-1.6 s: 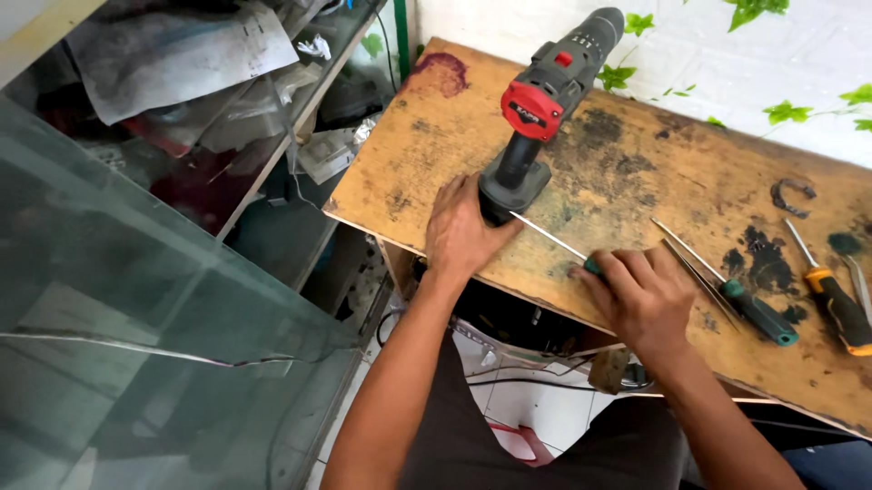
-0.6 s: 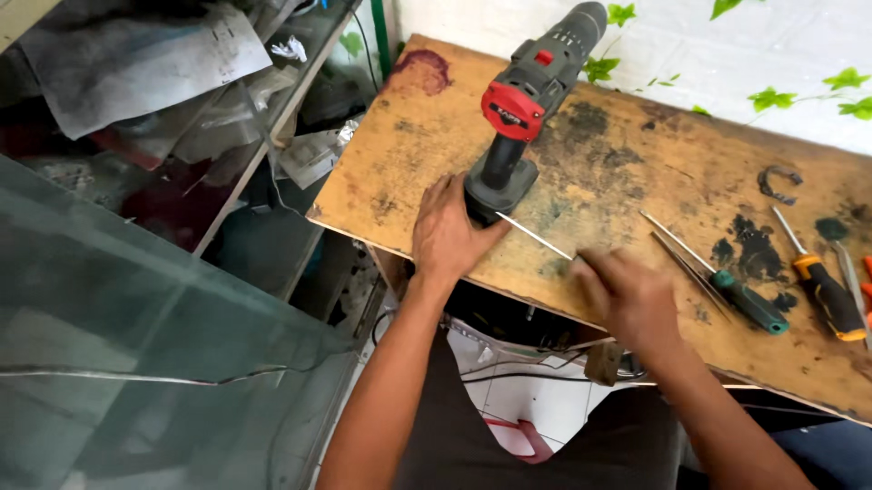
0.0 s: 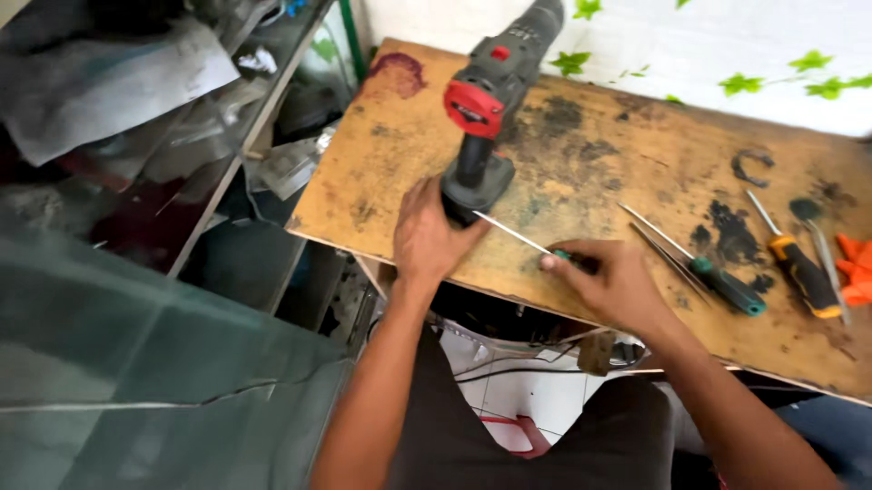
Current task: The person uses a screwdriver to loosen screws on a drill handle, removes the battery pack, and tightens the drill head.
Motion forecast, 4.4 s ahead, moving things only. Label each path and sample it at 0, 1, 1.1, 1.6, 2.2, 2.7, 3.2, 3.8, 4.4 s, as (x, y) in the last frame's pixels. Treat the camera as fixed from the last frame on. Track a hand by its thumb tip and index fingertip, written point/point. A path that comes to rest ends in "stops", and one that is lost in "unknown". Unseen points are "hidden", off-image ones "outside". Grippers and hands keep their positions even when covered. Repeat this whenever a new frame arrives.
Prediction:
black and red cordless drill: (486, 109) (531, 106) (531, 100) (604, 103) stops
long green-handled screwdriver: (556, 255) (723, 397) (756, 407) (814, 412) (801, 476) (793, 480) (781, 488) (774, 480) (846, 445)
left hand: (488, 225)/(446, 181) (484, 189)/(483, 136) (479, 186)/(484, 139) (672, 240)/(669, 214) (697, 213)/(716, 217) (703, 199)/(710, 209) (726, 209)/(730, 201) (690, 230)/(695, 235) (684, 172)/(702, 173)
right hand: (549, 266)/(548, 255) (705, 410)/(716, 377) (727, 418)/(747, 390) (803, 414)/(824, 401) (792, 475)/(808, 463) (778, 478)/(796, 464) (764, 480)/(785, 468) (758, 477)/(778, 462) (849, 459)/(849, 429)

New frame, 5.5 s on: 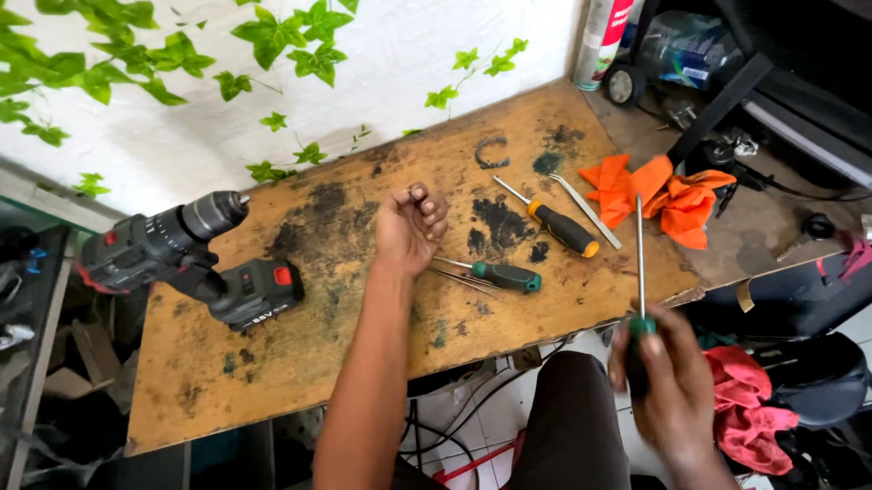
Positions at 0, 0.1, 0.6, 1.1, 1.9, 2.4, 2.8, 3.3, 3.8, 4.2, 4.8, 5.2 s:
black and red cordless drill: (188, 272) (188, 272) (188, 272) (207, 257) (219, 302) (207, 316) (178, 324) (231, 310) (235, 306) (246, 301) (255, 296) (254, 296)
long green-handled screwdriver: (642, 320) (625, 270) (481, 148) (436, 156) (196, 363) (209, 343) (199, 327) (248, 318) (269, 328) (275, 327) (278, 324) (280, 322)
left hand: (416, 197)/(416, 197) (410, 198)/(413, 200) (245, 256)/(194, 234) (216, 268)/(157, 223) (268, 330)/(232, 325) (248, 352)/(185, 310) (220, 357)/(137, 303) (240, 359)/(194, 319) (238, 354)/(195, 324) (254, 349)/(211, 326) (260, 347)/(219, 317) (211, 327)/(232, 328)
right hand: (661, 339)/(648, 298) (615, 280)/(619, 264) (487, 172)/(486, 159) (425, 165)/(421, 148) (197, 367)/(182, 368) (198, 350)/(188, 349) (188, 345)/(174, 336) (236, 332)/(231, 320) (247, 337)/(237, 324) (255, 333)/(250, 326) (256, 329)/(253, 324) (258, 328)/(257, 324)

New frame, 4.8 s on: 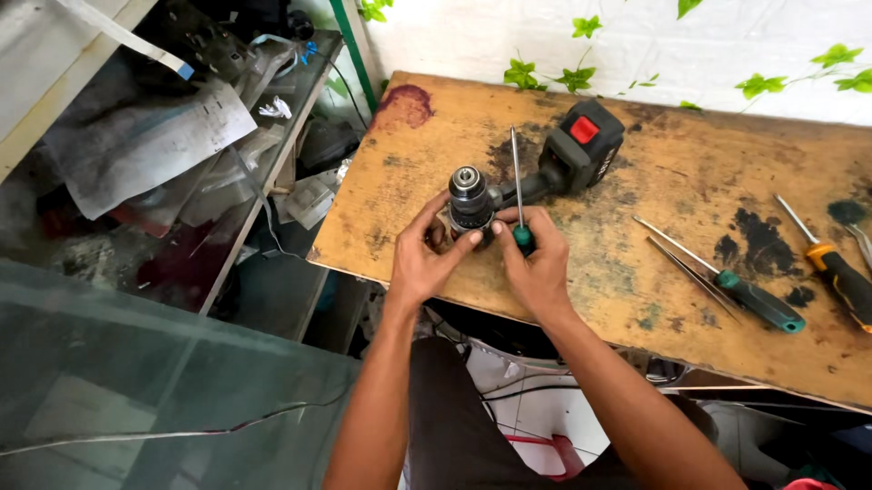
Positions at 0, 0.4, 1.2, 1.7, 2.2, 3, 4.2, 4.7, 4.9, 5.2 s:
long green-handled screwdriver: (522, 230) (521, 229) (540, 230) (561, 297) (537, 323) (545, 307) (589, 364) (598, 230) (574, 206) (557, 202)
left hand: (478, 240)/(453, 193) (448, 198)/(459, 209) (429, 207)/(440, 189) (477, 288)/(470, 255) (509, 312)/(507, 270) (515, 294)/(521, 289) (486, 277)/(496, 280) (514, 230)/(520, 216) stops
right hand: (497, 223)/(499, 217) (497, 223)/(498, 218) (513, 226)/(514, 216) (531, 285)/(535, 276) (518, 325)/(526, 320) (528, 301)/(518, 299) (591, 382)/(584, 356) (623, 250)/(606, 221) (608, 214)/(586, 198) (591, 203)/(566, 189)

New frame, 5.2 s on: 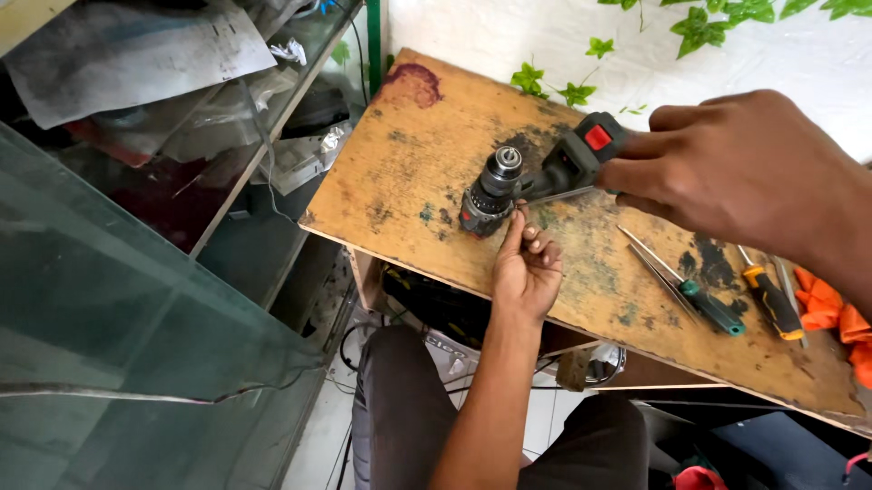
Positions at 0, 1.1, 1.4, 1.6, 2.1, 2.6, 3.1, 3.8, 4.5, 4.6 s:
black and red cordless drill: (533, 182) (517, 186) (518, 185) (515, 189) (511, 190) (507, 192) (507, 191) (503, 189) stops
long green-handled screwdriver: (599, 188) (561, 132) (569, 125) (580, 128) (587, 127) (585, 131) (581, 128) (577, 136) (618, 54) (620, 58)
left hand: (516, 215)/(523, 205) (510, 218)/(439, 159) (516, 210)/(469, 171) (519, 211)/(470, 172) (520, 211)/(465, 171) (519, 210)/(458, 171) (527, 218)/(464, 168) (520, 209)/(471, 174) stops
right hand: (633, 192)/(610, 177) (529, 99)/(557, 74) (576, 82)/(580, 60) (581, 51)/(598, 60) (588, 71)/outside (586, 47)/(597, 21) (567, 78)/outside (569, 66)/(600, 6) (549, 68)/(582, 34) (542, 70)/(588, 41)

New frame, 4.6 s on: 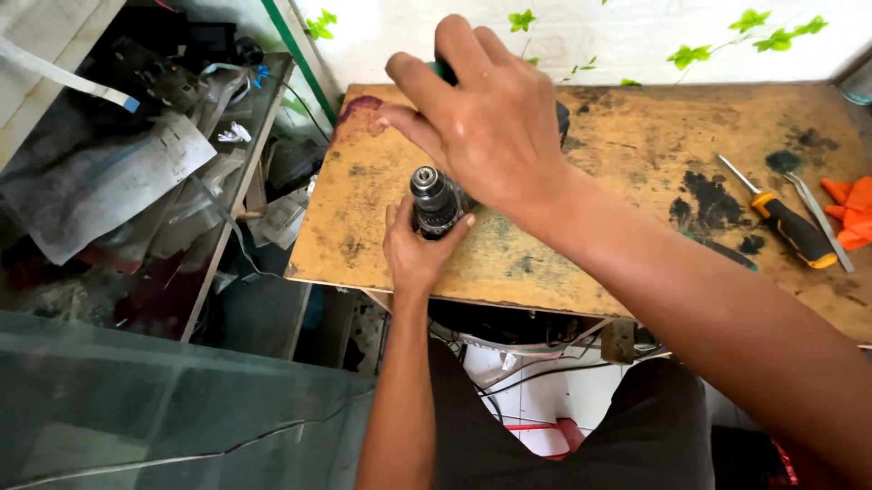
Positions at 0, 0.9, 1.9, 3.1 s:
long green-handled screwdriver: (441, 68) (425, 113) hidden hidden
left hand: (470, 220)/(422, 191) (460, 217)/(424, 197) (460, 220)/(426, 199) (456, 197)/(393, 152)
right hand: (374, 105)/(401, 67) (382, 98)/(390, 51) (386, 95)/(440, 70) (365, 84)/(466, 120)

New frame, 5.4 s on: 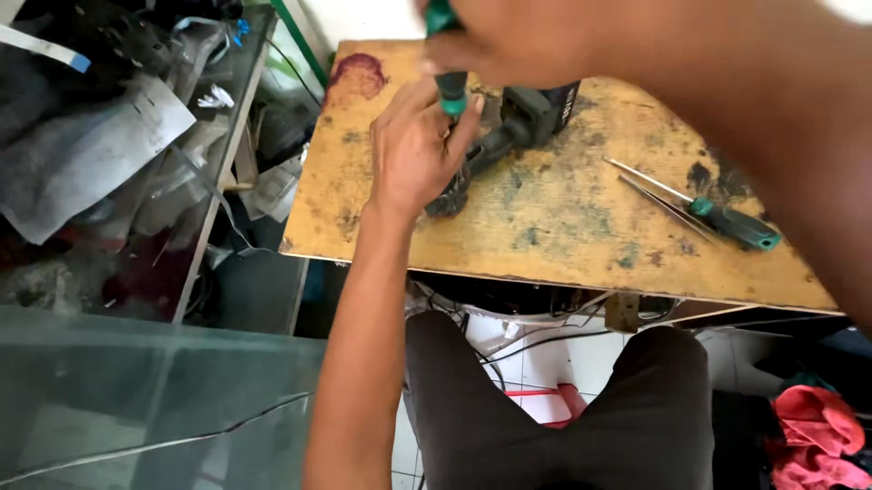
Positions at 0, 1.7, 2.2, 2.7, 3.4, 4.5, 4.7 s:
black and red cordless drill: (490, 147) (491, 154) (489, 143) (483, 157) (464, 174) (486, 150) (486, 150)
long green-handled screwdriver: (452, 102) (455, 119) (458, 104) (454, 109) (448, 116) (647, 230) (640, 234)
left hand: (473, 107)/(439, 146) (484, 121)/(435, 158) (479, 117)/(436, 157) (484, 116)/(437, 157) (484, 122)/(438, 138) (490, 259)/(483, 237) (486, 264)/(482, 243)
right hand: (423, 62)/(414, 39) (409, 86)/(470, 51) (436, 63)/(425, 38) unknown

